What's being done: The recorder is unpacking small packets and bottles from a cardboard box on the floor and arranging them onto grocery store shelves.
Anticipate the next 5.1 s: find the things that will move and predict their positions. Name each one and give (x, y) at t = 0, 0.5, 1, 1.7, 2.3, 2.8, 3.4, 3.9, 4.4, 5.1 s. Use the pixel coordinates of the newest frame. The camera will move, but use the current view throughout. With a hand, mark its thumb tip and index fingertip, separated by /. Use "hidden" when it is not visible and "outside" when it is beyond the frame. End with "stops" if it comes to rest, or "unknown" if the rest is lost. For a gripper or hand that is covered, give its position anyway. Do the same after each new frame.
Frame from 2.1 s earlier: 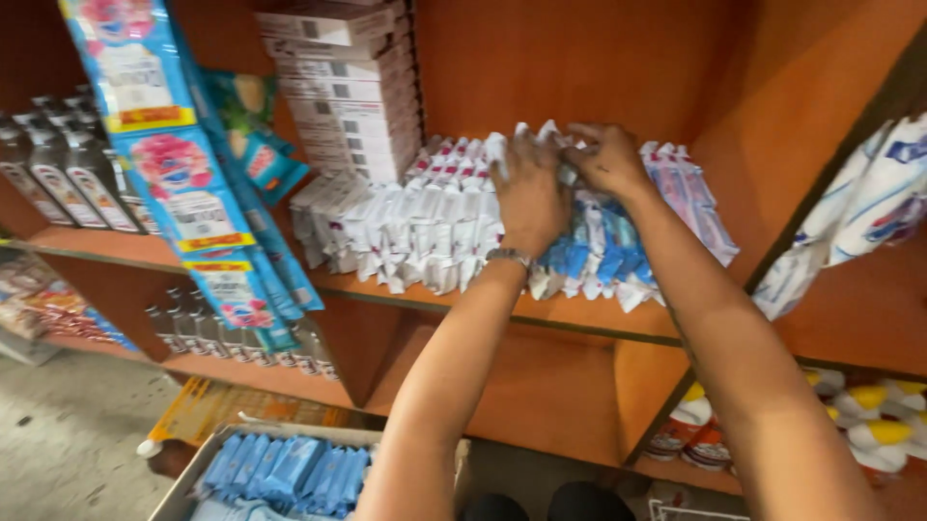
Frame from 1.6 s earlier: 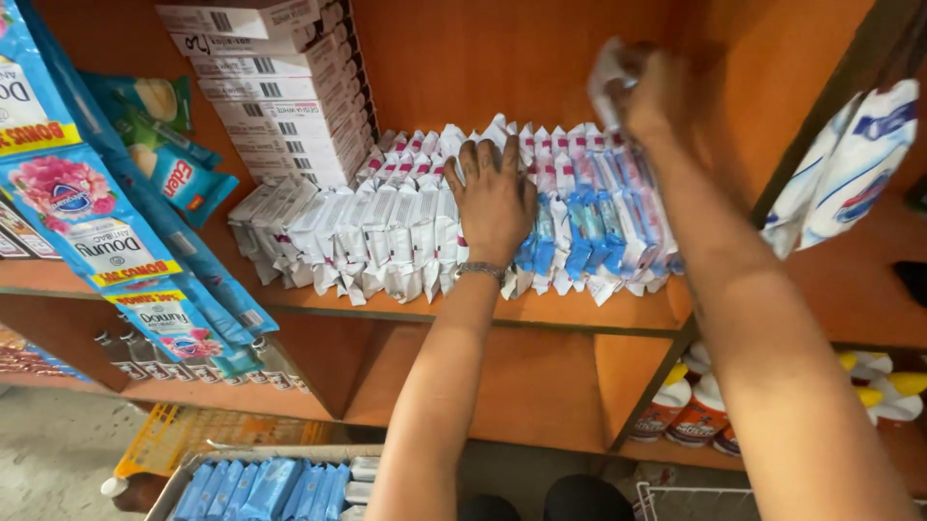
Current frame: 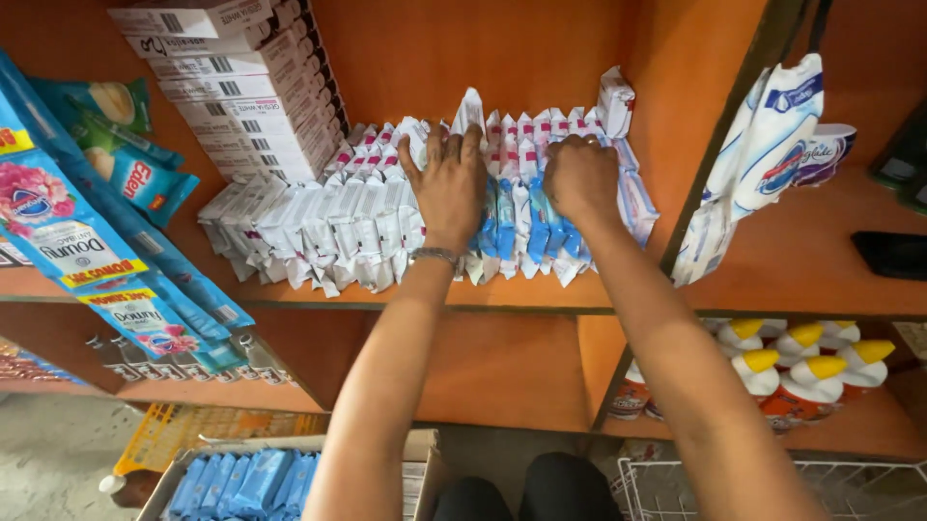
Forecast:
white and magenta soap packet: (616, 103) (636, 95) (649, 86) stops
white and magenta soap packet: (468, 116) (602, 96) (628, 89) stops
white and magenta soap packet: (413, 139) (413, 139) (413, 139) (447, 126) (475, 115) (593, 92) (609, 87) stops
left hand: (475, 156)/(470, 126) (601, 106)/(592, 76) (606, 114)/(615, 69) (480, 176)/(456, 97) (495, 147)/(482, 91) (602, 111)/(600, 73) (610, 101)/(620, 63) (510, 162)/(519, 120) (284, 469)/(278, 438) outside
right hand: (554, 166)/(553, 164) (622, 142)/(636, 108) (612, 139)/(624, 96) (603, 149)/(615, 103) (597, 147)/(598, 110) (615, 144)/(608, 104) (607, 141)/(642, 79) (607, 107)/(598, 102) (328, 410)/(319, 401) outside

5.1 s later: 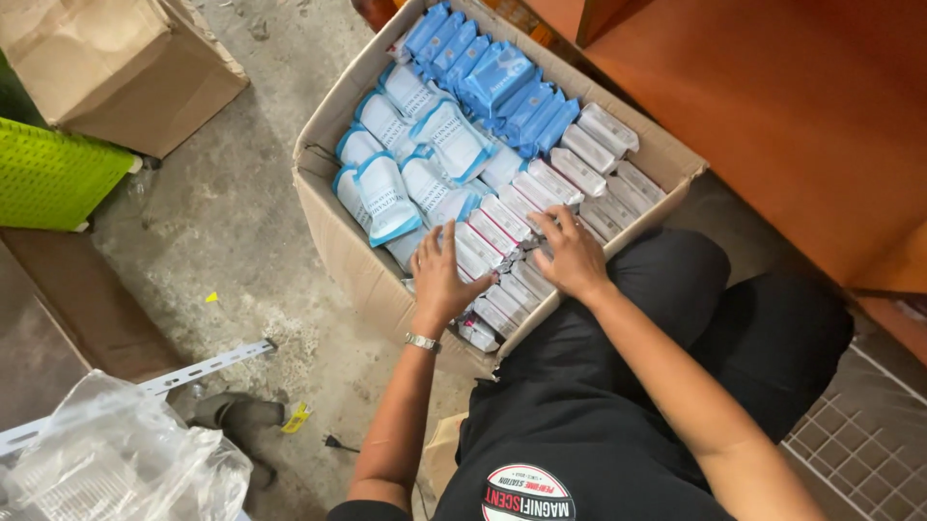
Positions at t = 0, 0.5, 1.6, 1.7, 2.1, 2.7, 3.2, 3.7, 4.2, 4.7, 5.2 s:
white and magenta soap packet: (519, 207) (523, 214) (662, 179) (773, 154) hidden hidden hidden hidden hidden hidden hidden
left hand: (492, 279)/(448, 220) (530, 255)/(490, 192) (669, 221)/(629, 168) (753, 214)/(724, 140) unknown
right hand: (538, 253)/(532, 217) (541, 240)/(550, 226) (696, 202)/(693, 208) (780, 211)/(801, 205) unknown

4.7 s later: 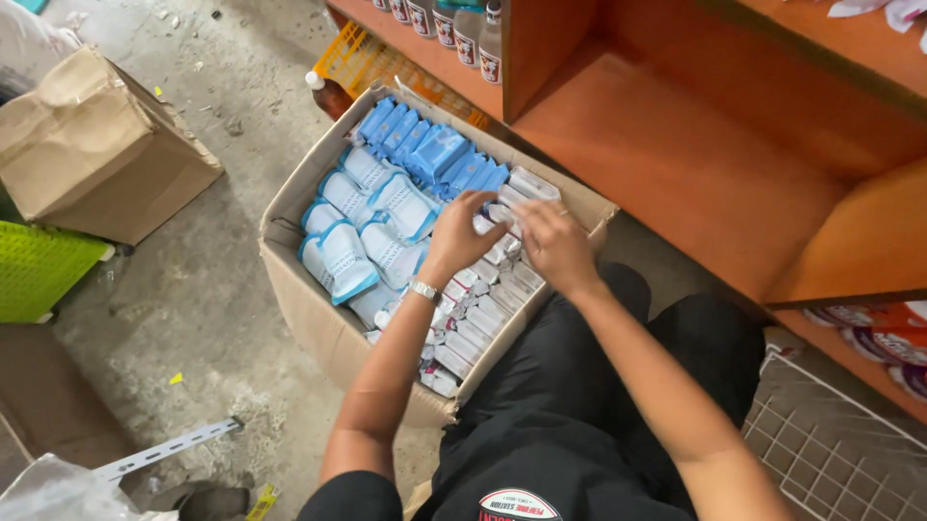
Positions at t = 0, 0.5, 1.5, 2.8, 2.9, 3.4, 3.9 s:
white and magenta soap packet: hidden (481, 251) (634, 174) outside outside outside outside
left hand: (510, 225)/(497, 198) (504, 274)/(449, 224) (614, 231)/(596, 124) outside outside outside outside
right hand: (525, 227)/(515, 204) (511, 270)/(499, 253) (624, 218)/(641, 200) outside outside outside outside

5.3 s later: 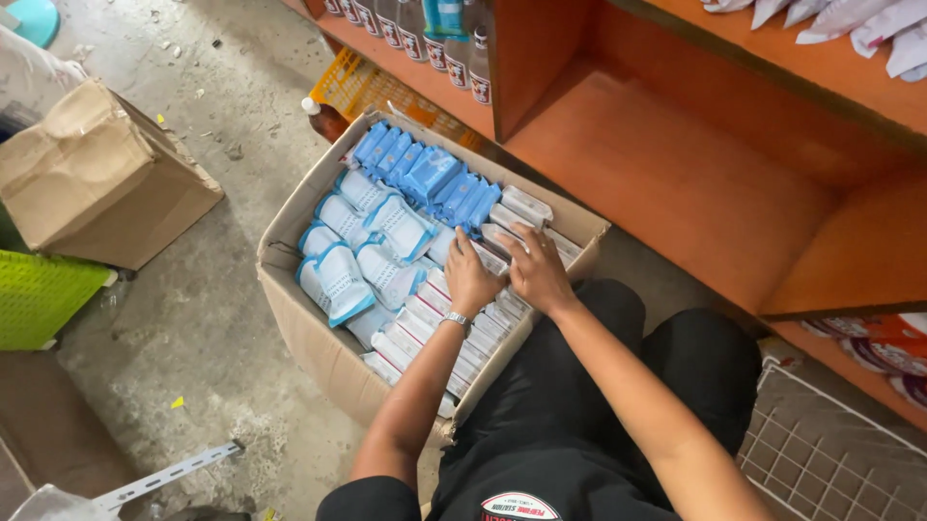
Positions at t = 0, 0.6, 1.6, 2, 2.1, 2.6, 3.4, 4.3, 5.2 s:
white and magenta soap packet: (488, 259) (479, 245) outside outside outside outside hidden hidden hidden
white and magenta soap packet: (498, 237) (498, 237) hidden hidden hidden hidden hidden (531, 222) (580, 202)
left hand: (508, 270)/(453, 224) (498, 252)/(459, 221) outside outside outside outside outside (548, 241)/(504, 204) (576, 234)/(548, 194)
right hand: (516, 259)/(497, 231) (509, 279)/(500, 237) outside outside outside outside outside (571, 235)/(560, 214) (584, 247)/(588, 200)

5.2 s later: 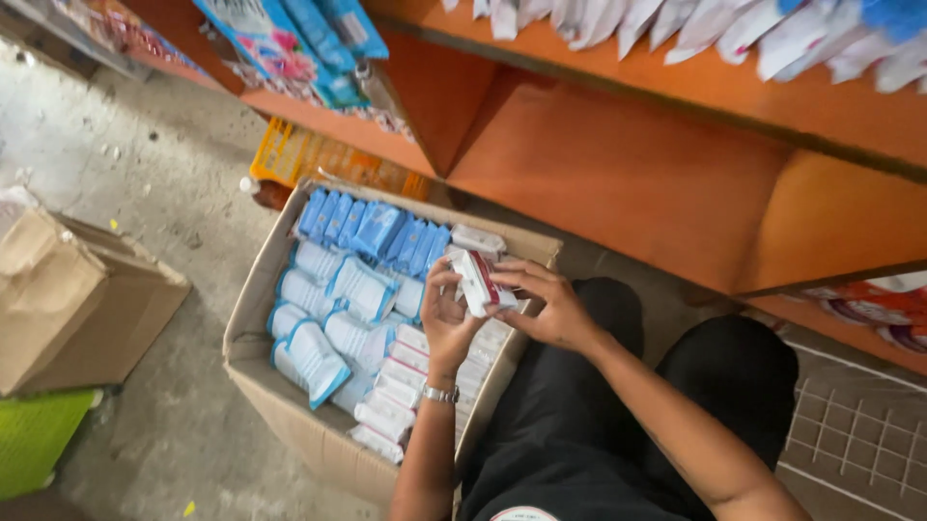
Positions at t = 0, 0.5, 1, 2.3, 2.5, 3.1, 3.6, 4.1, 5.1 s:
white and magenta soap packet: (481, 284) (673, 73) outside hidden hidden hidden hidden hidden hidden
white and magenta soap packet: hidden hidden hidden hidden hidden (470, 256) (478, 258) (487, 277) outside
left hand: (491, 308)/(458, 274) (647, 147)/(654, 109) outside outside outside (474, 262)/(455, 239) (502, 264)/(454, 235) (502, 295)/(463, 249) outside
right hand: (499, 320)/(492, 276) (680, 141)/(714, 115) outside outside outside (493, 261)/(481, 242) (511, 273)/(497, 248) (504, 299)/(491, 240) outside

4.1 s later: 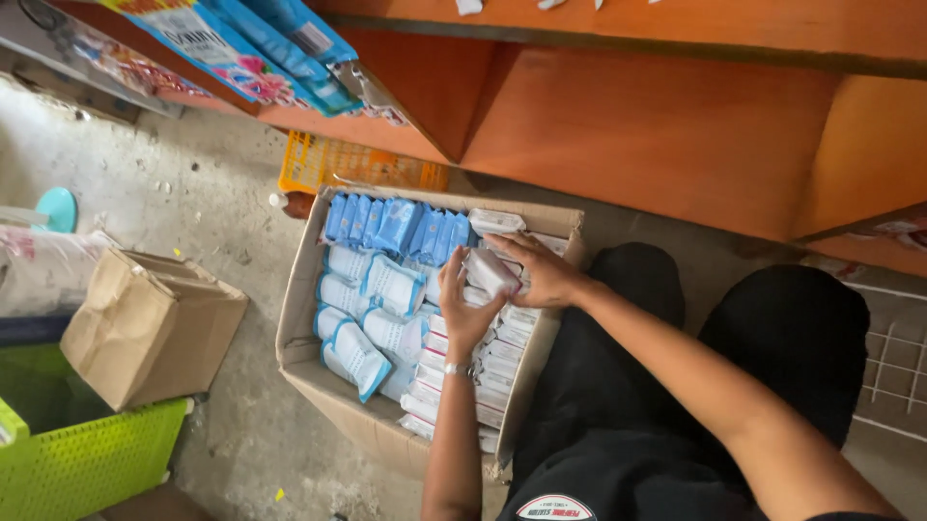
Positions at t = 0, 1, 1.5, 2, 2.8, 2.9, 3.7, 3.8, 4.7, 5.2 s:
white and magenta soap packet: (491, 272) outside outside outside hidden hidden hidden hidden hidden hidden
white and magenta soap packet: (497, 223) hidden hidden hidden hidden hidden (501, 220) (501, 217) (512, 236) (549, 30)
left hand: (506, 290)/(461, 249) outside outside outside outside outside (519, 238)/(455, 200) (522, 233)/(457, 198) (519, 272)/(480, 198) (548, 131)/outside
right hand: (509, 293)/(487, 236) outside outside outside unknown

